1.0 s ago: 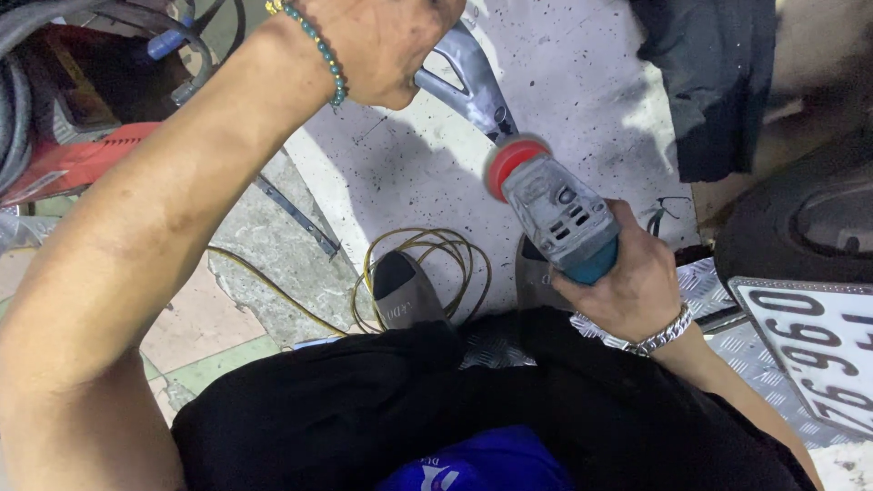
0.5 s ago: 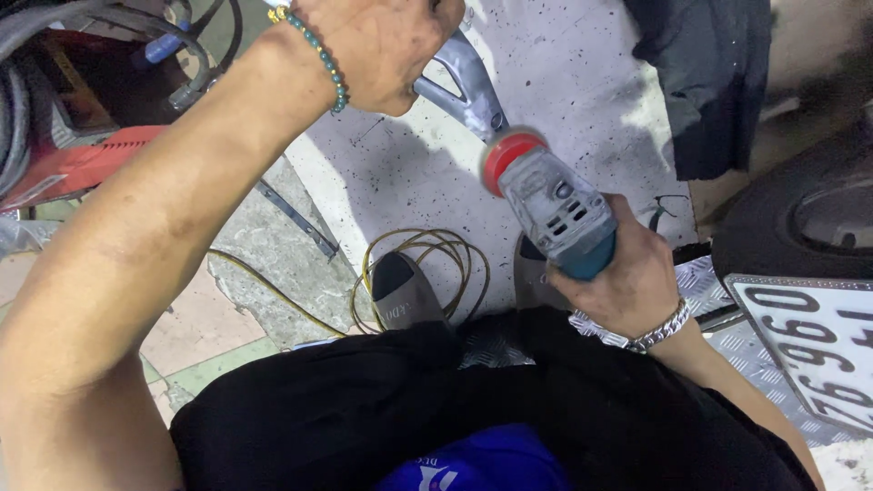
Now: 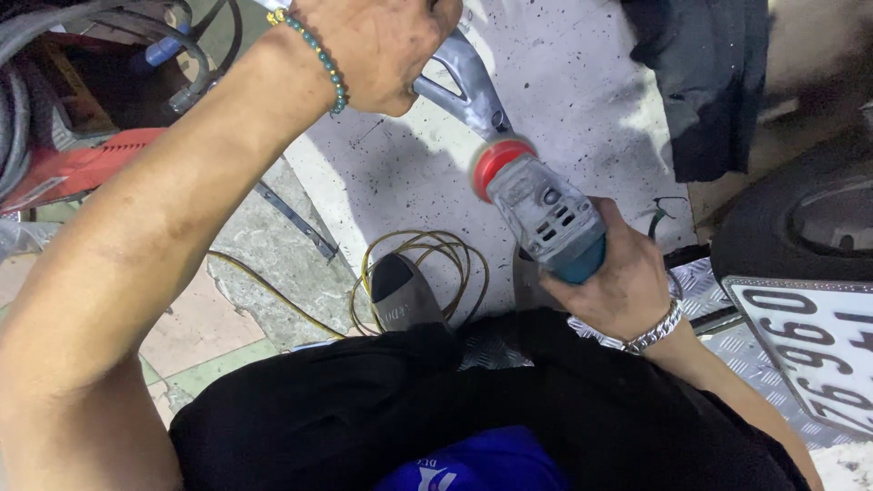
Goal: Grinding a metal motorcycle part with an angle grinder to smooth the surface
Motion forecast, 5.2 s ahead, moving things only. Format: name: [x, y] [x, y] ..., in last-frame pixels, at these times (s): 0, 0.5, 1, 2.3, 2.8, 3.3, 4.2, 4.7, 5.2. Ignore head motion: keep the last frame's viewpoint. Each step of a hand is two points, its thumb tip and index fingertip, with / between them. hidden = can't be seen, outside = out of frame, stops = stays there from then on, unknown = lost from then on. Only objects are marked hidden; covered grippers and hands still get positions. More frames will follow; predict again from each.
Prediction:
silver metal motorcycle bracket: hidden [421, 69] [416, 86] [410, 88] [396, 53] [386, 63] [367, 81] [365, 97] [361, 93]
right hand: [548, 274]/[582, 214] [539, 272]/[579, 210] [533, 278]/[571, 213] [535, 276]/[576, 221] [541, 278]/[577, 220] [544, 270]/[586, 208] [539, 278]/[573, 217] [536, 277]/[566, 211] [538, 283]/[563, 222]

